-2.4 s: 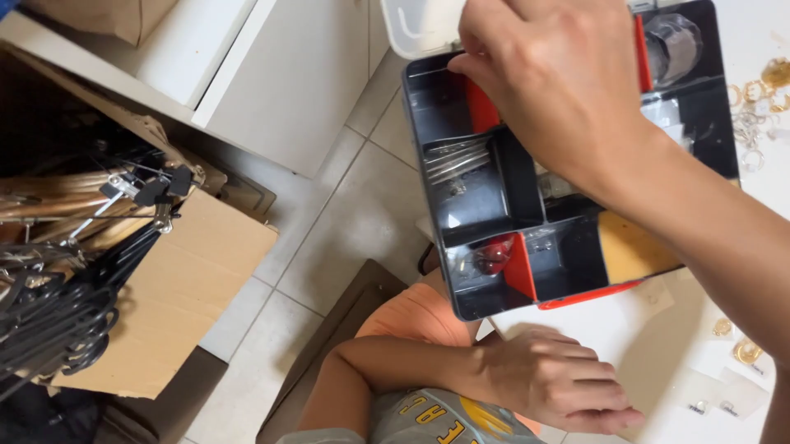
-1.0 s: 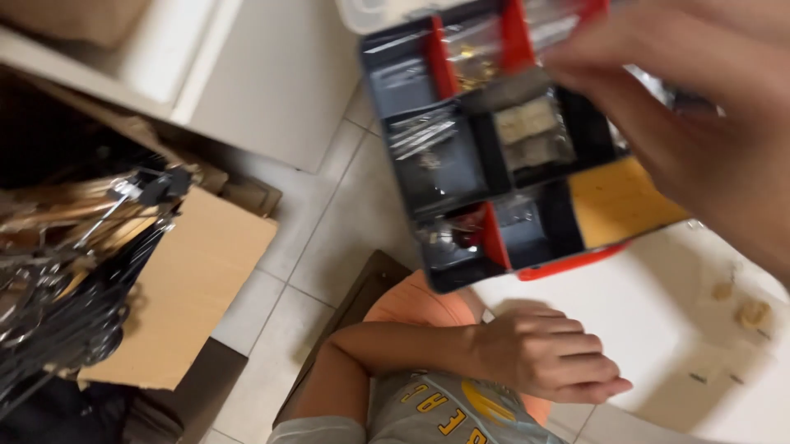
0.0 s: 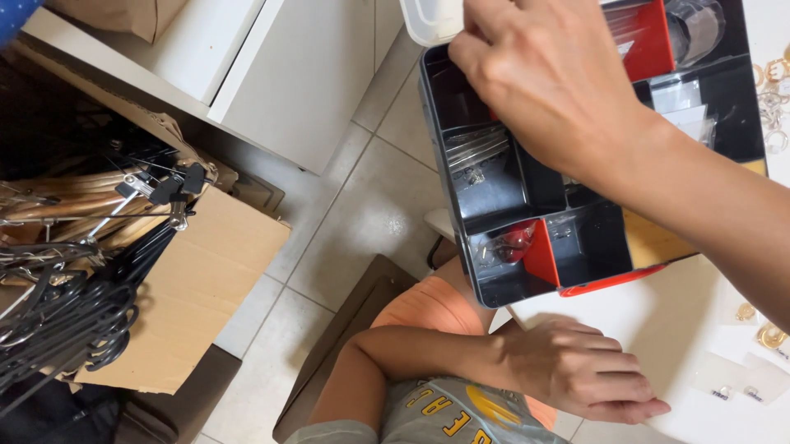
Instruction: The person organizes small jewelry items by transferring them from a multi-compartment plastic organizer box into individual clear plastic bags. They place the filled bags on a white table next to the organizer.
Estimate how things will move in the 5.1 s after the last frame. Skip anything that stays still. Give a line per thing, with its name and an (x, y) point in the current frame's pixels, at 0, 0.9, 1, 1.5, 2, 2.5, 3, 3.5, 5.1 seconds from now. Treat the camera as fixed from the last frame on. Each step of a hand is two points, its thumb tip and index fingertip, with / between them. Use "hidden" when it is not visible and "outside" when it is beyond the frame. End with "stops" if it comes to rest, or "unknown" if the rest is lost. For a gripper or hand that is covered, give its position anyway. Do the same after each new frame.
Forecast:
clear bag with small silver jewelry: hidden outside outside outside outside (710, 270) (711, 294) (722, 281) hidden
left hand: (666, 402)/(620, 385) (686, 440)/(659, 427) (684, 436)/(653, 424) (551, 346)/(511, 267) (562, 443)/(541, 426) outside (671, 286)/(684, 254) (614, 254)/(618, 255) outside
right hand: (483, 43)/(502, 62) outside outside (729, 287)/(748, 244) outside (756, 261)/(773, 236) (714, 268)/(726, 266) (636, 269)/(670, 221) outside

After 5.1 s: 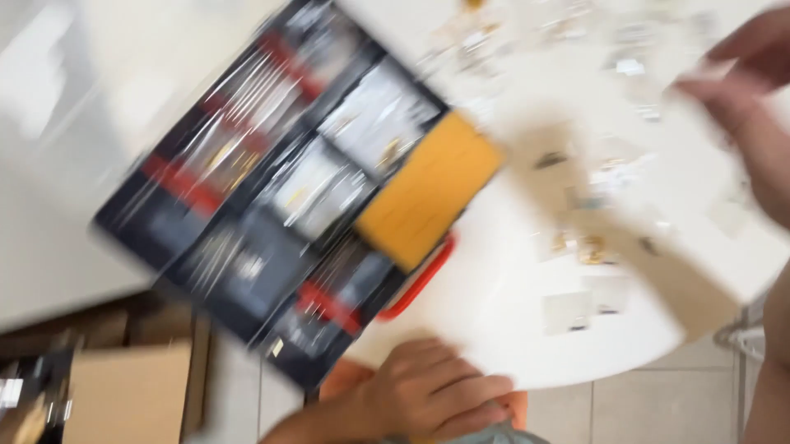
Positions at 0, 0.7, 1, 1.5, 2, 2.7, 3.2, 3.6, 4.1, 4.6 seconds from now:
small clear jewelry bag: hidden hidden hidden (421, 280) (409, 269) hidden hidden hidden hidden hidden
labeled clear bag with tiny hoop: (567, 313) (567, 313) (567, 313) (567, 313) (567, 313) (567, 313) (567, 313) (567, 313) (632, 259) (326, 208)

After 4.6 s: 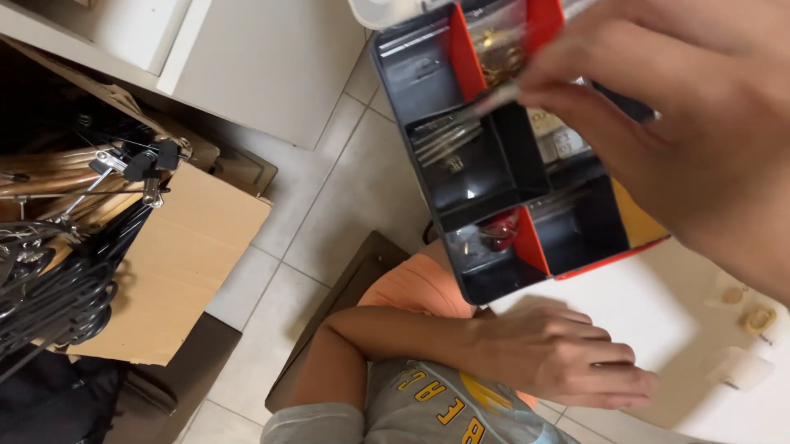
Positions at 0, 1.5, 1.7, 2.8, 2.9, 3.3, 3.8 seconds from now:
labeled clear bag with tiny piercing: (743, 371) (743, 371) (743, 371) (712, 282) (714, 247) (438, 139) (396, 136)
left hand: (645, 396)/(648, 371) (571, 380)/(575, 358) (560, 400)/(568, 380) (532, 258)/(547, 234) (536, 273)/(557, 249) (599, 436)/(617, 432) (596, 441)/(599, 430)
right hand: (540, 92)/(548, 94) outside outside outside/(778, 272) outside/(757, 247) (463, 112)/(479, 128) (392, 108)/(404, 118)

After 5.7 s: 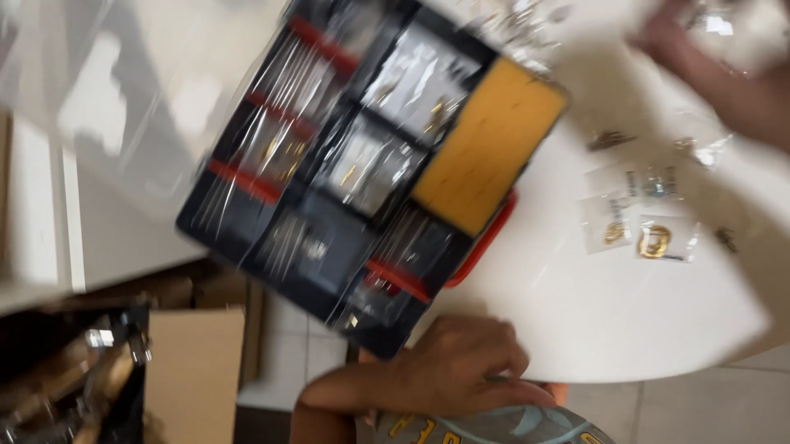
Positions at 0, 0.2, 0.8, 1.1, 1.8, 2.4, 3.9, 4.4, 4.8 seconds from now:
small clear jewelry bag: hidden (543, 293) (509, 293) (503, 258) (429, 225) (409, 212) hidden hidden hidden
labeled clear bag with dark stud: (734, 232) (734, 232) (734, 232) (734, 232) (734, 232) hidden (721, 175) (574, 144) (233, 218)
left hand: (549, 403)/(508, 378) (513, 378)/(506, 350) (516, 318)/(493, 330) (552, 331)/(524, 302) (566, 339)/(541, 324) (567, 362)/(573, 363) (574, 347)/(570, 340) (602, 330)/(589, 331) (628, 361)/(620, 335)

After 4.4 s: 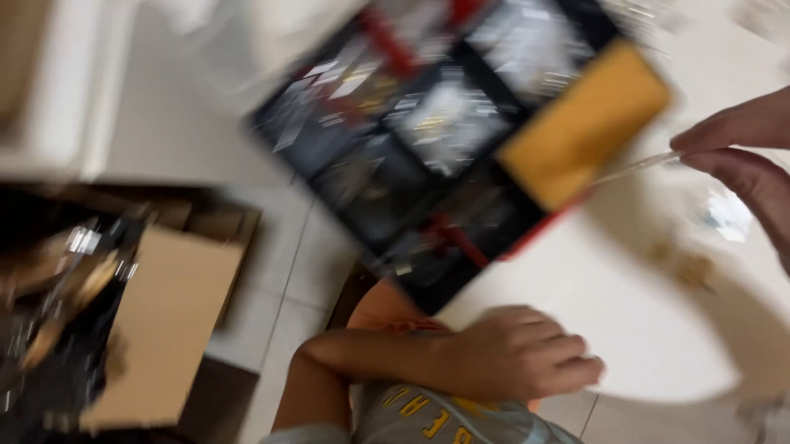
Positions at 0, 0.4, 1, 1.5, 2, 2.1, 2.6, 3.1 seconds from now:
labeled clear bag with dark stud: (630, 169) (271, 144) hidden hidden hidden hidden hidden hidden
left hand: (595, 363)/(581, 361) (612, 399)/(608, 372) (598, 397)/(587, 379) (631, 424)/(608, 406) (628, 389)/(616, 372) (627, 387)/(615, 373) (619, 397)/(601, 384) (646, 416)/(628, 396)
right hand: (684, 148)/(665, 150) (323, 91)/(329, 111) (359, 116)/(389, 83) outside (754, 253)/(762, 214) (759, 262)/(768, 228) outside outside

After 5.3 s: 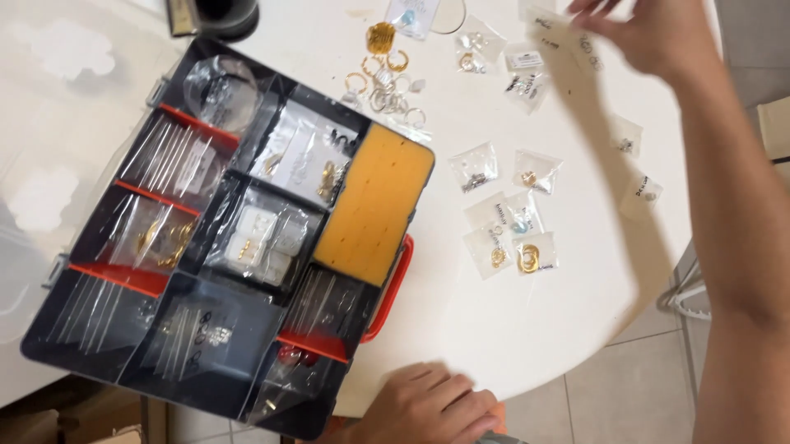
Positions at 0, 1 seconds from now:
clear bag with white label: (523, 59) (589, 133)
left hand: (502, 406)/(479, 407) (503, 401)/(490, 390)
right hand: (561, 32)/(562, 25) (606, 117)/(614, 101)

